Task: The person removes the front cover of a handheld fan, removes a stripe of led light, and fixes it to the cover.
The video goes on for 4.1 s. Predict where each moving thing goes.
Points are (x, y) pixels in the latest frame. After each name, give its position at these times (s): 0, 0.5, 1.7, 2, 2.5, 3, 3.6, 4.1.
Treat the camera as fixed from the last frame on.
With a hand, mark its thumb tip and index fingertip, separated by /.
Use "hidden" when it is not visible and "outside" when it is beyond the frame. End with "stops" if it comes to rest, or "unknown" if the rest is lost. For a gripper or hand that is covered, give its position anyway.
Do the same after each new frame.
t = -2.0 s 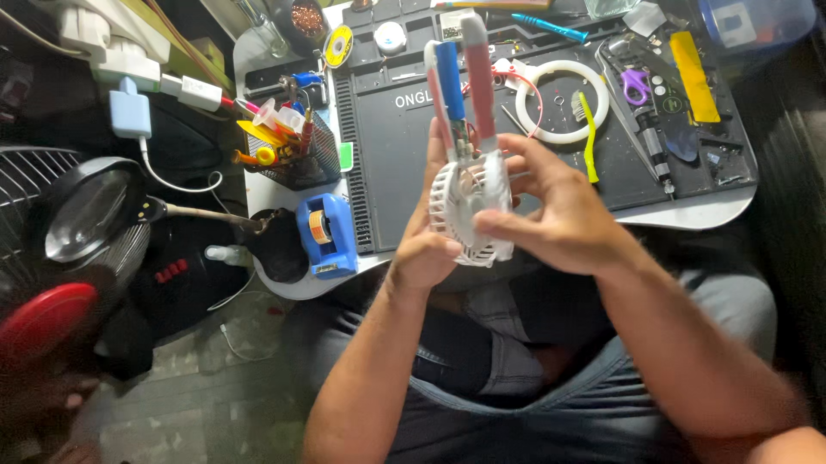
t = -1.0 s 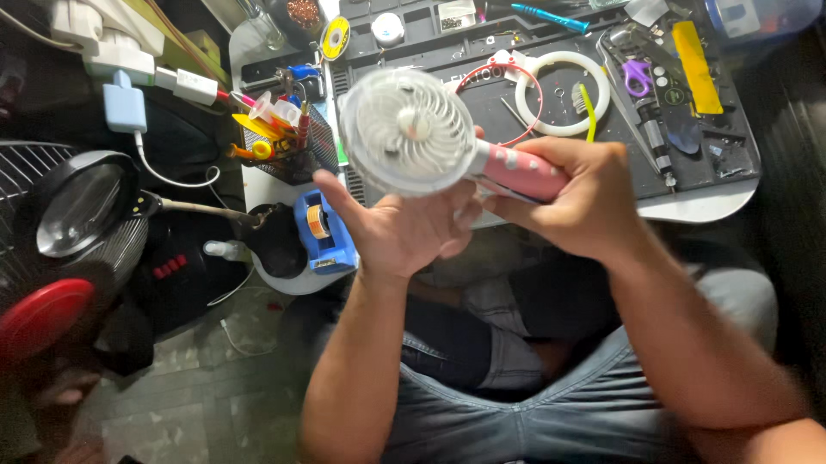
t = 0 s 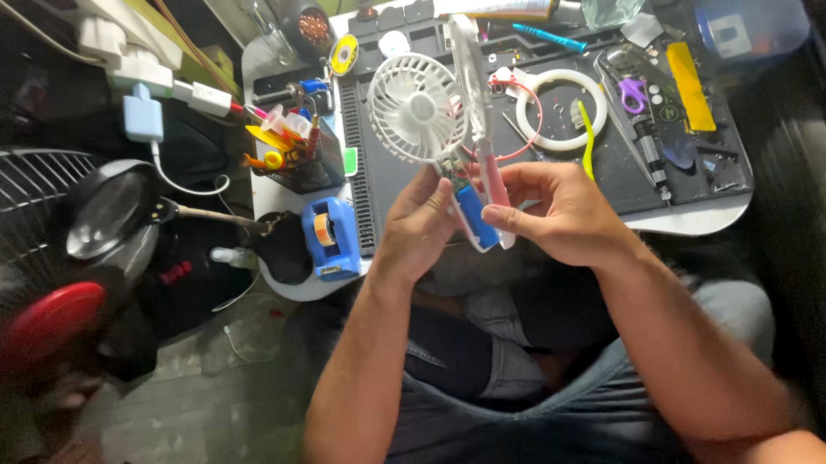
white handheld fan body with blue battery: (435, 139) (432, 149) (426, 162) (431, 158) (436, 147) (440, 145) (420, 162) (424, 157)
white and pink fan front cover: (480, 129) (476, 149) (467, 163) (472, 164) (476, 149) (477, 140) (464, 152) (481, 138)
left hand: (449, 182)/(463, 150) (470, 203)/(468, 173) (457, 196)/(460, 173) (458, 193)/(464, 180) (461, 198)/(448, 143) (463, 203)/(454, 148) (452, 201)/(438, 143) (454, 205)/(442, 138)
right hand: (477, 212)/(476, 188) (476, 236)/(477, 201) (465, 243)/(468, 209) (468, 243)/(472, 209) (478, 224)/(488, 173) (486, 233)/(497, 175) (481, 236)/(490, 168) (483, 234)/(490, 169)

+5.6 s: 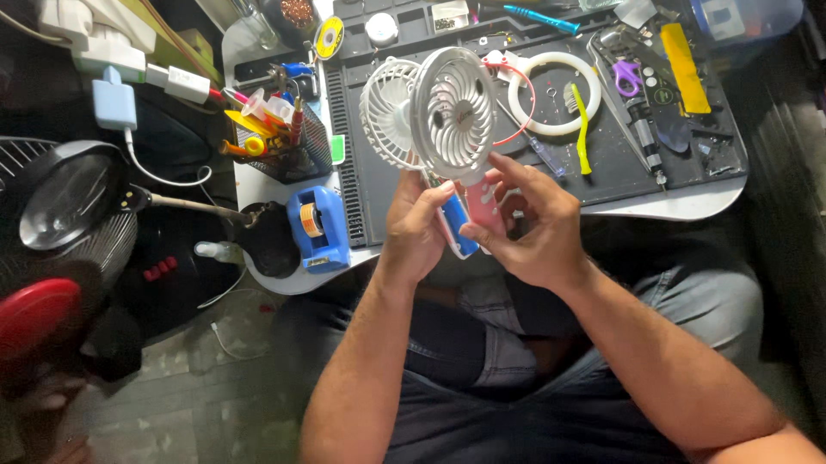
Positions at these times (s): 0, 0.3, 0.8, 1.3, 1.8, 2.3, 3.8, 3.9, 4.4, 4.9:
white handheld fan body with blue battery: (405, 139) (408, 144) (414, 146) (398, 148) (393, 148) (421, 151) (459, 172) (459, 171) (447, 162) (451, 165)
white and pink fan front cover: (463, 148) (461, 154) (463, 154) (454, 157) (452, 157) (474, 172) (492, 196) (492, 196) stops
left hand: (450, 182)/(436, 137) (444, 180)/(429, 138) (458, 184)/(437, 124) (446, 182)/(452, 141) (442, 176)/(453, 141) (456, 186)/(468, 166) (495, 221)/(487, 159) (491, 219)/(486, 160) (469, 194)/(476, 173) (485, 213)/(479, 165)
right hand: (463, 227)/(495, 154) (458, 237)/(486, 165) (455, 241)/(485, 173) (449, 250)/(476, 182) (465, 229)/(480, 178) (520, 173)/(535, 154) (508, 194)/(501, 193) (507, 196)/(500, 195) (517, 200)/(503, 199) (506, 194)/(512, 191)

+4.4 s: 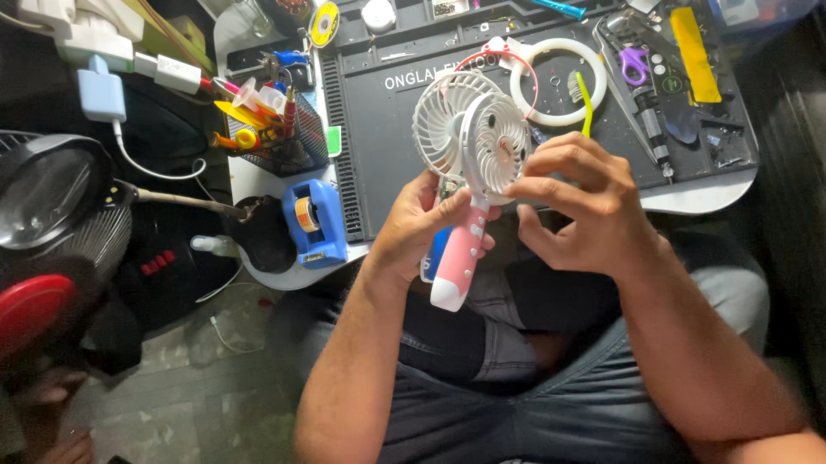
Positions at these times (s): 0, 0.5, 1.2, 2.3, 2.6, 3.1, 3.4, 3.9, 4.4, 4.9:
white handheld fan body with blue battery: (447, 155) (451, 158) (459, 160) (437, 151) (423, 146) (432, 149) (422, 150) (422, 152) (425, 151) (432, 154)
thin LED light strip: hidden hidden hidden hidden hidden (520, 155) (537, 149) (548, 150) (559, 154) (559, 155)
left hand: (469, 189)/(478, 166) (487, 209)/(480, 157) (503, 221)/(486, 145) (481, 203)/(463, 137) (498, 213)/(481, 144) (493, 215)/(475, 144) (495, 230)/(485, 163) (491, 244)/(491, 180) (488, 248)/(489, 188) (491, 247)/(490, 191)
right hand: (520, 194)/(505, 194) (508, 189)/(514, 186) (501, 190)/(508, 185) (507, 194)/(504, 204) (514, 178)/(524, 164) (503, 194)/(523, 167) (533, 183)/(532, 159) (554, 156)/(550, 150) (561, 157)/(557, 153) (562, 154)/(552, 154)

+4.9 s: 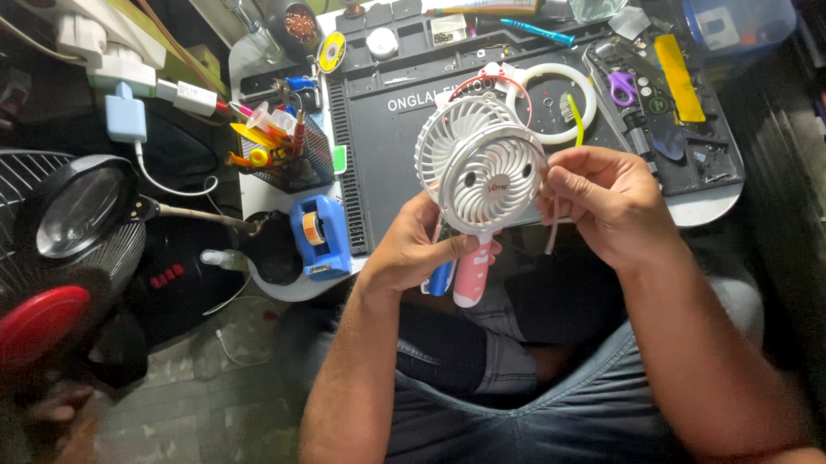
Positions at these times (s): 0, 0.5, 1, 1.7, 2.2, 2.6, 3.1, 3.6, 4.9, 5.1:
white handheld fan body with blue battery: (432, 170) (438, 176) (441, 180) (457, 198) (464, 208) (461, 206) (462, 207) (464, 208) (437, 187) (436, 186)
white and pink fan front cover: (489, 209) (489, 214) (488, 215) (492, 230) (494, 238) (492, 236) (491, 236) (490, 238) (473, 224) (471, 223)
thin LED light strip: (551, 170) (554, 165) (557, 172) (561, 173) (556, 184) (552, 188) (546, 183) (540, 187) (495, 161) (502, 162)
left hand: (488, 256)/(487, 204) (474, 248)/(481, 203) (470, 248)/(480, 205) (472, 262)/(481, 224) (474, 268)/(479, 230) (472, 265)/(482, 225) (474, 265)/(481, 225) (471, 267)/(481, 226) (451, 241)/(466, 193) (450, 236)/(463, 189)
right hand: (555, 169)/(545, 170) (569, 167)/(555, 164) (565, 175)/(554, 173) (567, 174)/(560, 172) (558, 176)/(560, 183) (553, 186)/(555, 189) (549, 189)/(548, 182) (541, 196)/(544, 190) (494, 163)/(493, 164) (506, 166)/(501, 168)

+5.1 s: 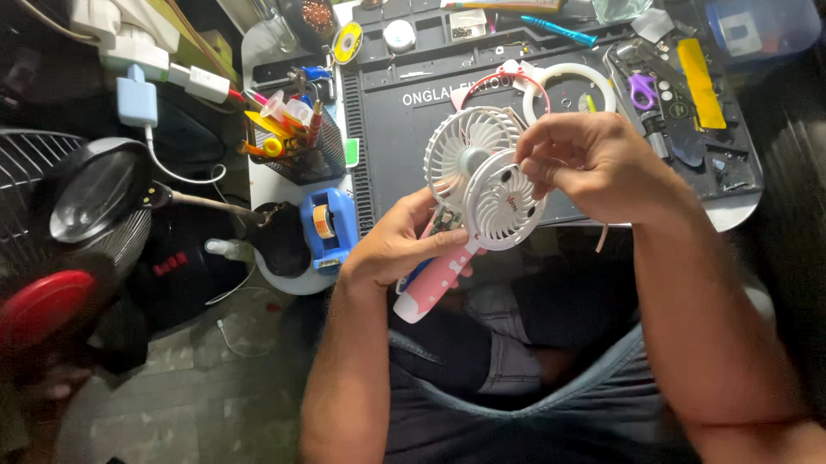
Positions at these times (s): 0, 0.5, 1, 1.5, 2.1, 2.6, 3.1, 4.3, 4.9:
white handheld fan body with blue battery: (453, 184) (465, 194) (462, 191) (438, 177) (421, 162) (427, 158) (410, 155) (380, 145) (385, 145)
white and pink fan front cover: (487, 223) (495, 229) (494, 227) (483, 209) (470, 184) (475, 180) (464, 175) (446, 158) (448, 162)
thin LED light strip: (521, 162) (520, 178) (527, 194) (546, 196) (556, 177) (559, 165) (557, 168) (513, 209) (518, 187)
left hand: (466, 236)/(479, 188) (481, 252)/(493, 194) (478, 243)/(491, 204) (468, 240)/(477, 197) (463, 233)/(463, 171) (489, 228)/(456, 177) (483, 223)/(453, 150) (454, 203)/(440, 153) (477, 207)/(453, 167)
right hand: (525, 167)/(520, 168) (523, 174)/(519, 176) (531, 191)/(532, 193) (555, 199)/(556, 195) (564, 175)/(564, 179) (573, 159)/(564, 162) (573, 170)/(566, 172) (520, 219)/(511, 212) (527, 190)/(521, 189)

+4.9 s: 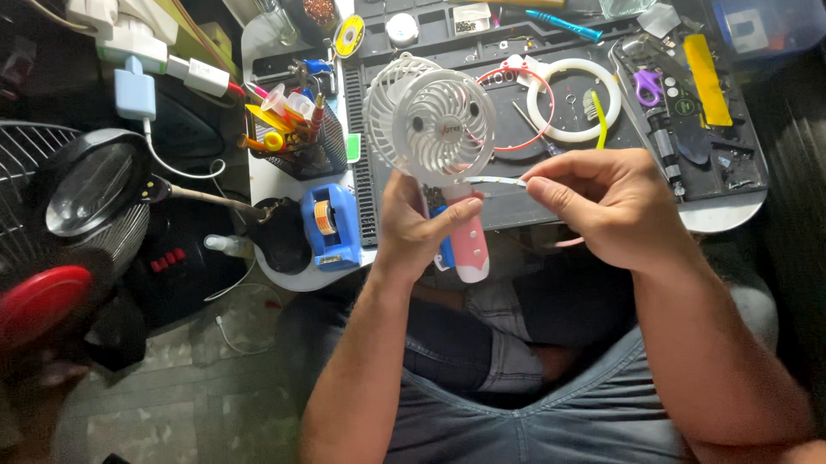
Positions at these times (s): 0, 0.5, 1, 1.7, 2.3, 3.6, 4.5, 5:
white handheld fan body with blue battery: (387, 139) (418, 147) (390, 143) (388, 153) (435, 155) (470, 188) (476, 187) (471, 173)
white and pink fan front cover: (450, 157) (467, 173) (450, 159) (447, 162) (485, 187) (504, 240) (509, 242) (514, 236)
thin LED light strip: (521, 183) (530, 191) (530, 204) (544, 187) (549, 203) (524, 168) (530, 153) (514, 155)
left hand: (479, 203)/(455, 163) (480, 217)/(451, 172) (484, 199)/(449, 166) (484, 205)/(465, 191) (495, 229)/(481, 167) (517, 251)/(499, 176) (511, 247)/(507, 187) (502, 233)/(507, 172)
right hand: (530, 186)/(525, 185) (546, 193)/(535, 190) (539, 206)/(538, 228) (557, 186)/(546, 205) (558, 205)/(547, 201) (528, 164)/(528, 153) (533, 157)/(535, 151) (513, 200)/(517, 150)

